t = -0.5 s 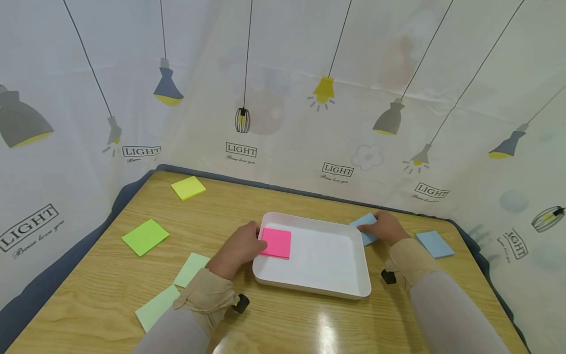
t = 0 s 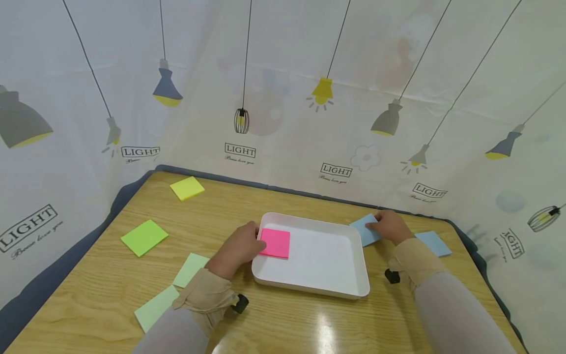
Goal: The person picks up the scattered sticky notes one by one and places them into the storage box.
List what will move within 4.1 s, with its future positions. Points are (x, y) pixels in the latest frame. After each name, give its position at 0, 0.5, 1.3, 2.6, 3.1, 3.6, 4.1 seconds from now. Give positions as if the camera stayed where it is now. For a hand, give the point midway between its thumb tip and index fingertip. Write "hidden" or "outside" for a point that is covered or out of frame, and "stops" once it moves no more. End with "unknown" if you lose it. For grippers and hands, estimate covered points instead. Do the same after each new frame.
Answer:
light blue sticky note pad: (367, 229) (369, 230) (375, 221) (332, 213) (310, 227) (310, 236) (308, 244)
right hand: (367, 222) (370, 219) (375, 209) (333, 204) (317, 218) (317, 227) (317, 238)

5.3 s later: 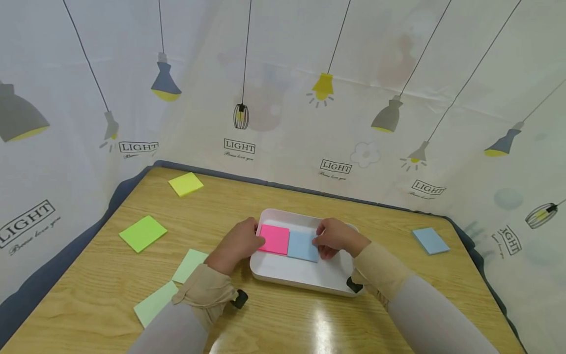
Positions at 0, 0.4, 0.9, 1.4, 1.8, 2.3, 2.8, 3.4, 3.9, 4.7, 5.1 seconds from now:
right hand: (314, 238) (315, 238) (323, 232) (342, 226) (358, 223) (380, 221) (403, 221) (423, 224) (423, 231) (418, 243) (421, 241)

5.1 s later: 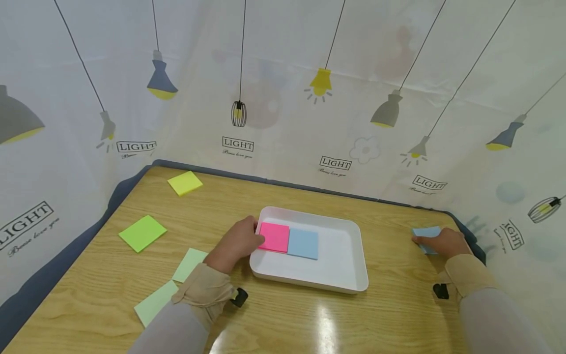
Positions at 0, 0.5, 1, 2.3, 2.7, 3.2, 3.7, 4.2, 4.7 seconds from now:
light blue sticky note pad: (428, 238) (430, 240) (432, 242) (438, 245) (432, 243) (413, 235) (395, 226) (379, 216) (368, 217)
right hand: (422, 237) (424, 235) (424, 238) (436, 234) (434, 227) (414, 220) (398, 212) (386, 204) (376, 203)

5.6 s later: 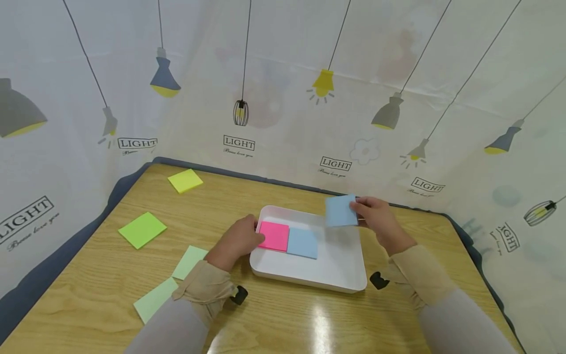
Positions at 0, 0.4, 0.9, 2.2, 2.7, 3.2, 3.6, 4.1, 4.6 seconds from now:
light blue sticky note pad: (341, 210) (321, 213) (300, 219) (274, 233) stops
right hand: (348, 202) (329, 205) (310, 212) (287, 227) (290, 227) (309, 220) (330, 218) (357, 218) (353, 234)

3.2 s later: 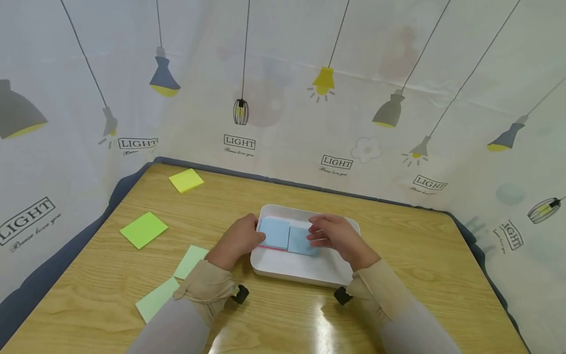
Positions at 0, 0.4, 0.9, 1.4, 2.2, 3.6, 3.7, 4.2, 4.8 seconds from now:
left hand: (263, 227) (263, 227) (263, 227) (263, 227) (263, 227) (261, 222) (260, 220) (245, 217) (203, 235)
right hand: (310, 219) (331, 217) (359, 217) (354, 233) (354, 241) stops

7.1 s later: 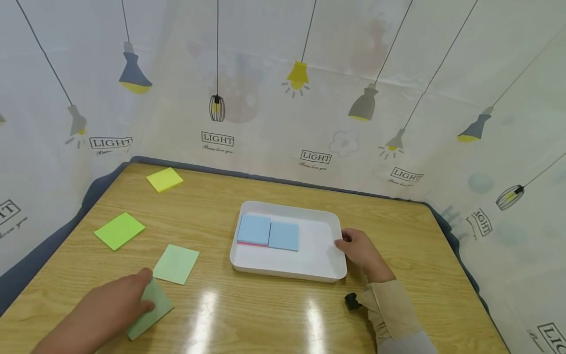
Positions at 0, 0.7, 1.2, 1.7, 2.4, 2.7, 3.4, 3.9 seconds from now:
pale green sticky note pad: (147, 309) (196, 256) (230, 236) (266, 226) (289, 227) (290, 227) (287, 231) (289, 233)
left hand: (159, 293) (194, 250) (226, 230) (262, 221) (280, 222) (281, 222) (274, 228) (274, 228)

